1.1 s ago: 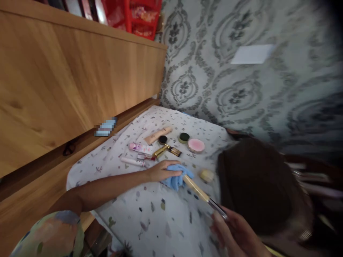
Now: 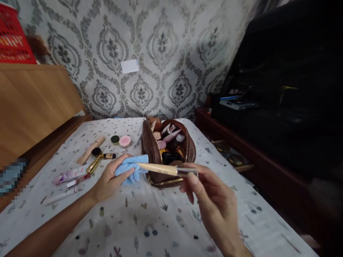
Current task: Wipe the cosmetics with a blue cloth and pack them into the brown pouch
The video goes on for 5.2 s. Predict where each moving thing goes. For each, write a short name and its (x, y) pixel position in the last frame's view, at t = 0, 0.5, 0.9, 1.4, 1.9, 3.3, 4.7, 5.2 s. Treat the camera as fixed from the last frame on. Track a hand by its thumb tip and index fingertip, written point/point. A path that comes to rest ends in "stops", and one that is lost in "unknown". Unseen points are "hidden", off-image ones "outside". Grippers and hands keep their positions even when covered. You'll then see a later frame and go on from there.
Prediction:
blue cloth: (132, 168) (147, 164) (144, 167) (144, 170) (144, 173) (147, 170) (143, 166) (135, 158)
slim beige makeup tube with metallic cap: (167, 170) (198, 137) (181, 128) (164, 132) (155, 137) hidden hidden hidden
left hand: (133, 165)/(132, 167) (141, 166)/(159, 160) (135, 171)/(153, 168) (146, 183)/(149, 172) (147, 188)/(147, 176) (142, 177)/(153, 169) (141, 167)/(144, 165) (133, 161)/(138, 154)
right hand: (188, 172)/(181, 165) (214, 138)/(210, 134) (182, 129)/(180, 132) (167, 134)/(166, 136) (162, 140)/(156, 137) (154, 137)/(152, 137) (150, 188)/(144, 194) (132, 195)/(127, 196)

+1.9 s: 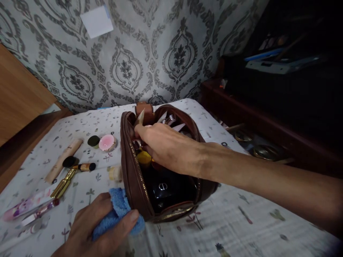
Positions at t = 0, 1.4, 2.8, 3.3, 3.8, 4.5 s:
blue cloth: (119, 213) (120, 216) (118, 199) (111, 177) (77, 137) (92, 147)
left hand: outside/(126, 216) (112, 231)/(131, 213) (113, 204)/(121, 197) (108, 182)/(117, 169) (80, 145)/(76, 131) (95, 148)/(93, 144)
right hand: (149, 147)/(138, 143) (135, 143)/(133, 142) outside (106, 243)/(98, 249) (109, 238)/(100, 248) (110, 240)/(107, 247)

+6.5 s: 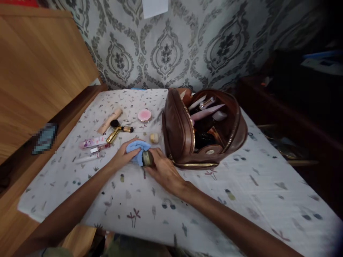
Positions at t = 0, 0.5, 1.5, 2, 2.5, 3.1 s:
blue cloth: (138, 151) (141, 156) (138, 161) (140, 154) (141, 159) (136, 158)
green jar with dark lid: (147, 158) (147, 163) (149, 159) (150, 157) (153, 164) (149, 159)
left hand: (142, 148)/(145, 146) (145, 156)/(148, 149) (145, 160)/(141, 161) (142, 152)/(145, 154) (145, 154)/(151, 148) (135, 150)/(144, 151)
right hand: (147, 167)/(144, 154) (148, 168)/(147, 156) (147, 165)/(147, 153) (142, 167)/(150, 153) (143, 172)/(145, 157) (141, 172)/(150, 152)

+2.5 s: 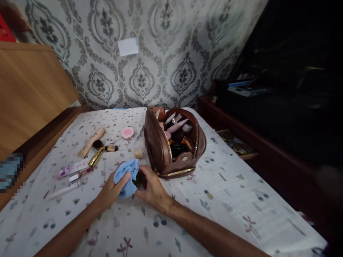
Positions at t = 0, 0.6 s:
left hand: (131, 171)/(136, 164) (121, 168)/(130, 168)
right hand: (131, 190)/(131, 174) (128, 190)/(135, 168)

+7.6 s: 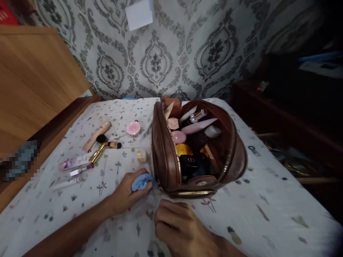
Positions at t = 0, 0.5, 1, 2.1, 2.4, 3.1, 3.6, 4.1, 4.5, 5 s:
blue cloth: (143, 182) (128, 161) (140, 157) (123, 181) (129, 186) (127, 184) (127, 185) (126, 185) (122, 184) (121, 183)
small pale yellow jar: (142, 156) (142, 156) hidden (136, 182) (139, 184) (139, 183) (139, 184) (140, 182) (137, 182) (135, 185)
left hand: (153, 181)/(145, 186) (134, 162)/(131, 165) (140, 166)/(145, 149) (130, 181)/(133, 176) (135, 187)/(139, 177) (135, 186)/(136, 174) (137, 189)/(136, 184) (131, 185)/(128, 188) (131, 185)/(127, 187) (133, 192)/(134, 182)
right hand: (160, 223)/(164, 249) (149, 211)/(142, 226) (140, 197)/(132, 208) (130, 193)/(131, 179) (132, 193)/(137, 183) (133, 195)/(137, 178) (132, 194)/(136, 177) (134, 191)/(134, 172) (129, 193)/(134, 179) (131, 202)/(130, 172)

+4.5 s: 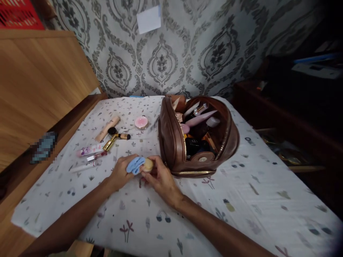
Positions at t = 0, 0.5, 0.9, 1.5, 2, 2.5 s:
blue cloth: (136, 165) (135, 164) (133, 164) (134, 163) (132, 164) (147, 170)
small pale yellow jar: (147, 165) (147, 166) (149, 166) (150, 171) (160, 174) (197, 144)
left hand: (144, 165)/(139, 168) (146, 170)/(145, 164) (145, 165)/(139, 166) (139, 163)/(138, 160) (140, 167)/(138, 152) (153, 173)/(153, 166)
right hand: (142, 172)/(145, 161) (145, 177)/(144, 154) (143, 175)/(145, 154) (152, 175)/(147, 160) (176, 185)/(165, 157) (199, 152)/(196, 131)

